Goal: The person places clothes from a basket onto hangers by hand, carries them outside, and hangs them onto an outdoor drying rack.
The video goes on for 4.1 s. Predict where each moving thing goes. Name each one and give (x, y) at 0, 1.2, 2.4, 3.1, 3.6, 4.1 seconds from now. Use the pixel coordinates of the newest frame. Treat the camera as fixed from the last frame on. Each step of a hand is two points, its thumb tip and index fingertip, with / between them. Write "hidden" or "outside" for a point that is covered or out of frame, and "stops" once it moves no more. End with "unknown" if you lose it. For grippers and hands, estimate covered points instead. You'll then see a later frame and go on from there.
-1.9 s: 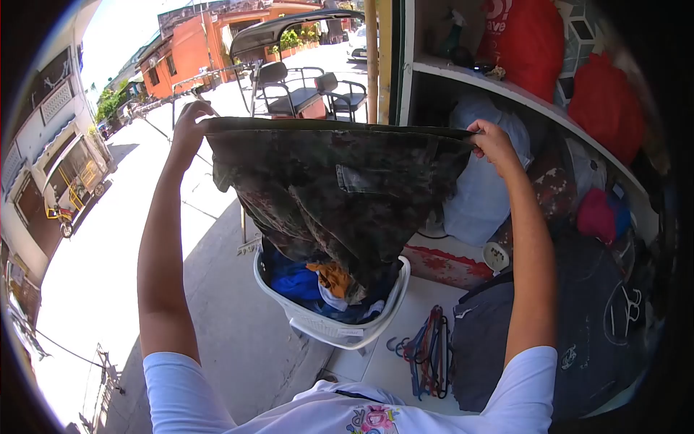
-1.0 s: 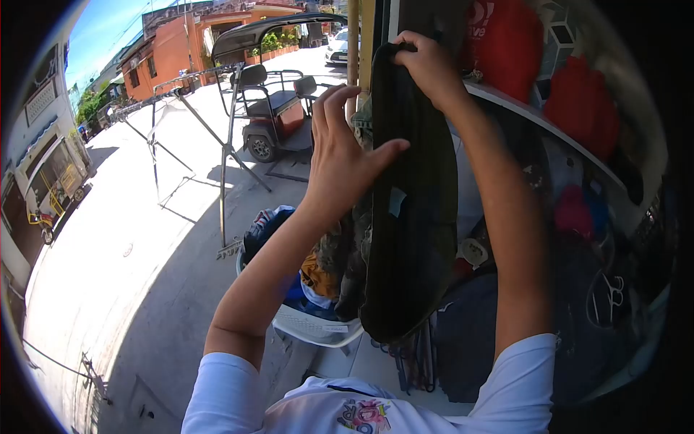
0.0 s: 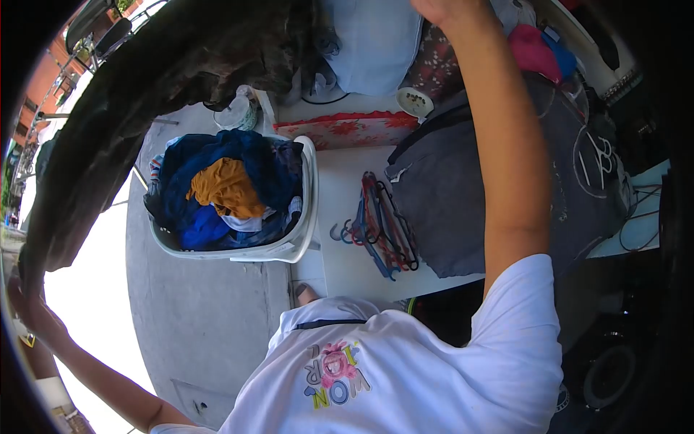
camouflage shorts: hidden (252, 199) (213, 214) (213, 212) (213, 210) (210, 207)
pink plastic hanger: (388, 225) (391, 227) (305, 275) (307, 271) (310, 273) (309, 260)

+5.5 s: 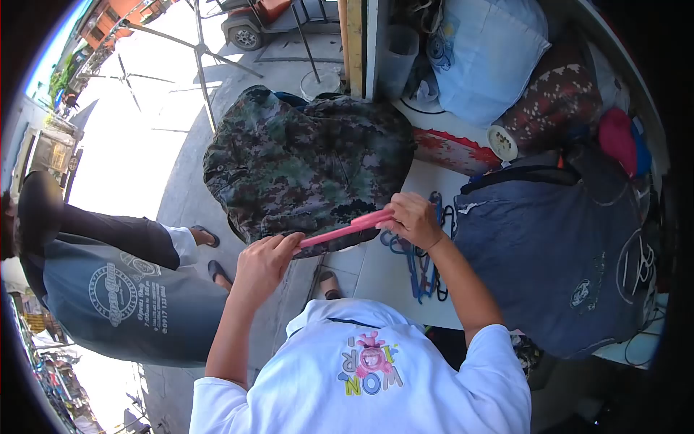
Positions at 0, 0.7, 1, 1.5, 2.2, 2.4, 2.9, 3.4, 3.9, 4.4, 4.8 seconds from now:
camouflage shorts: (309, 168) (309, 171) (291, 168) (304, 177) (332, 174) (336, 173) (335, 167) (341, 165) (354, 165) (399, 194) (561, 178)
pink plastic hanger: (345, 229) (330, 195) (291, 194) (271, 195) (350, 222) (360, 222) (368, 220) (382, 215) (362, 194) (369, 146) hidden
left hand: (298, 253)/(298, 232) (265, 241)/(268, 226) (244, 245)/(244, 233) (224, 249)/(226, 242) (278, 249)/(282, 237) (285, 246)/(291, 235) (300, 236)/(306, 225) (311, 227)/(313, 218) (279, 212)/(277, 205) (378, 82)/(371, 66) unknown
right hand: (385, 222)/(391, 210) (379, 222)/(374, 218) (413, 201)/(404, 194) (409, 191)/(434, 174) (433, 213)/(437, 211) (441, 211)/(439, 211) (437, 211)/(436, 211) (444, 215)/(443, 203) (419, 193)/(426, 183) (443, 178)/(458, 164) (652, 281)/(653, 281)

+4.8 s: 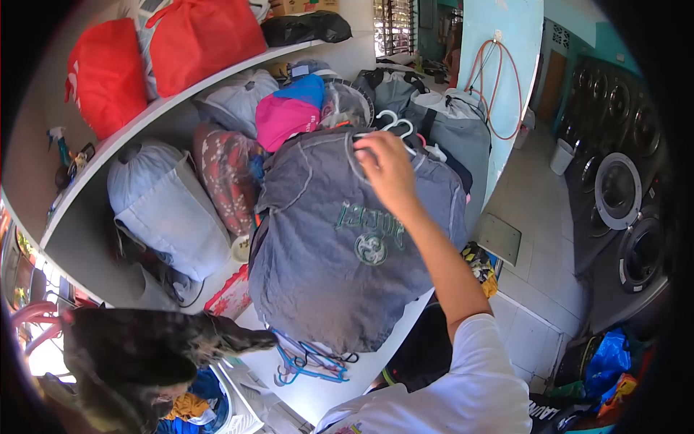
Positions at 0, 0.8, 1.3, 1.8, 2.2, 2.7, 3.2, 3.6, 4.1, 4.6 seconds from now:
camouflage shorts: (141, 358) (301, 305) (357, 291) (299, 289) (328, 287) (318, 331) (338, 303) (358, 310) (341, 329) hidden
pink plastic hanger: (46, 325) (168, 310) (363, 245) (306, 262) (340, 244) (340, 251) (340, 259) (332, 270) (280, 267) hidden
gray T-shirt with green print on white hanger: (352, 233) (343, 230) (367, 283) (337, 329) (367, 305) (310, 347) (355, 308) (329, 331) (305, 350) hidden
dark brown T-shirt on hanger: hidden hidden (420, 194) (361, 215) (373, 208) (348, 262) (401, 269) hidden hidden hidden
black garment on white hanger: hidden hidden hidden hidden hidden (375, 201) (378, 209) (397, 240) (385, 258) (411, 319)
white, green and orange basketball shorts on hanger: hidden hidden hidden hidden hidden hidden (355, 128) (355, 128) (373, 206) (376, 261)
right hand: (359, 155)/(362, 150) (400, 120)/(408, 118) (291, 83)/(292, 64) (415, 151)/(421, 142) (381, 150)/(368, 122) (386, 146)/(388, 139) (369, 165)/(369, 151) (380, 182)/(375, 179) (387, 171)/(383, 158) (358, 262)/(333, 246)

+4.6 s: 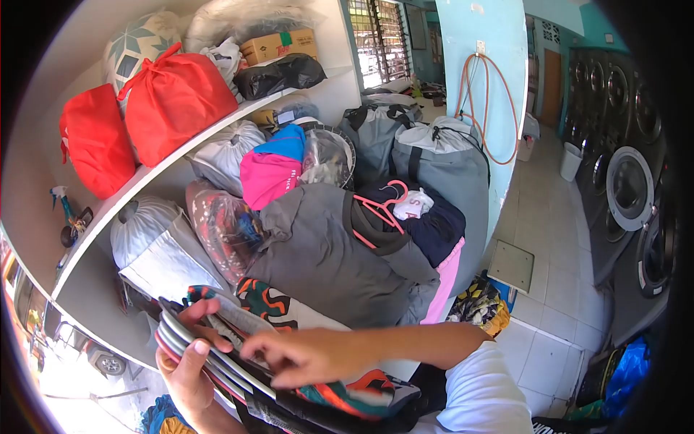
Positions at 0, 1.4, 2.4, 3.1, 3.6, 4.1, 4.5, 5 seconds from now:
plain gray T-shirt on pink hanger: (342, 260) (254, 393) hidden hidden hidden hidden hidden hidden
pink and black tie-dye shirt on black hanger: hidden (308, 278) outside hidden hidden hidden hidden hidden
left hand: (202, 344)/(195, 304) (151, 433)/(127, 402) unknown
right hand: (281, 360)/(260, 344) (371, 250)/(385, 233) unknown

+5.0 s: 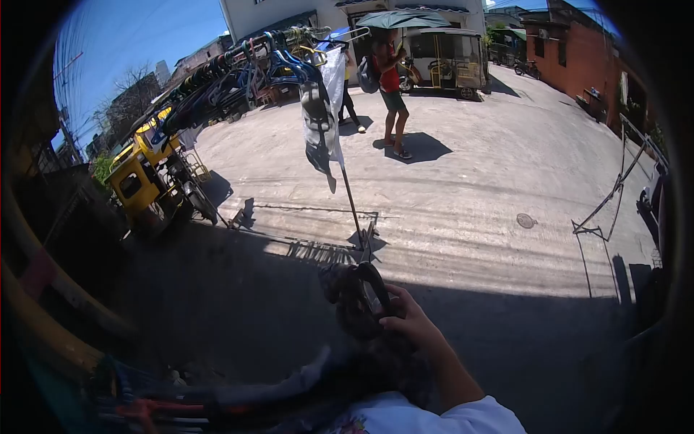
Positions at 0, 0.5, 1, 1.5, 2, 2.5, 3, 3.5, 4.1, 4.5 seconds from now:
plain gray T-shirt on pink hanger: (266, 391) (223, 344) (200, 311) (195, 259) (176, 245) (170, 232) (172, 211) (168, 198) hidden hidden
pink and black tie-dye shirt on black hanger: (374, 331) (308, 312) (256, 276) (249, 245) (242, 235) (231, 226) (224, 191) (223, 160) (213, 135) (210, 141)
left hand: (138, 413)/(133, 401) (119, 318)/(120, 313) (120, 272)/(121, 271) (134, 221)/(131, 220) (128, 211)/(128, 212) (131, 196)/(132, 195) (140, 186)/(139, 186) (143, 179)/(142, 178) (154, 169)/(153, 169) (156, 168)/(155, 168)
right hand: (383, 321)/(385, 287) (271, 286)/(275, 260) (236, 248)/(238, 233) (217, 216)/(222, 206) (201, 204)/(209, 195) (199, 190)/(206, 183) (190, 158)/(194, 153) (190, 126)/(192, 122) (183, 103)/(185, 99) (186, 106)/(187, 103)

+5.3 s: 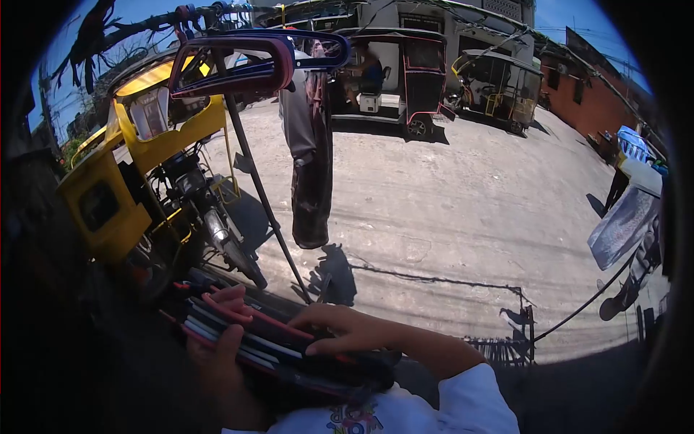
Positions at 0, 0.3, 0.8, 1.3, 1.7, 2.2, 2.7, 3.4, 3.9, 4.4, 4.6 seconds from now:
black garment on white hanger: hidden hidden hidden hidden hidden hidden hidden hidden hidden (358, 256) (336, 288)
white, green and orange basketball shorts on hanger: hidden (334, 338) (340, 270) (332, 245) (324, 245) (303, 286) (416, 312) (468, 142) (404, 99) stops
plain gray T-shirt on pink hanger: (298, 325) (369, 305) (437, 190) (365, 89) stops
left hand: (244, 332)/(236, 308) (275, 323)/(268, 296) (287, 257)/(276, 241) (282, 254)/(270, 243) (273, 254)/(260, 245) (293, 289)/(282, 260) (341, 297)/(338, 261) (314, 236)/(309, 220) (297, 239)/(288, 224) (299, 247)/(286, 228) (296, 269)/(286, 241)
right hand: (311, 348)/(292, 321) (407, 282)/(394, 273) (439, 97)/(431, 98) (358, 10)/(358, 14) (397, 11)/(397, 11) (337, 300)/(322, 291) (423, 283)/(401, 268) (480, 59)/(470, 53) (407, 17)/(401, 19) (358, 234)/(343, 228) (352, 294)/(342, 289)

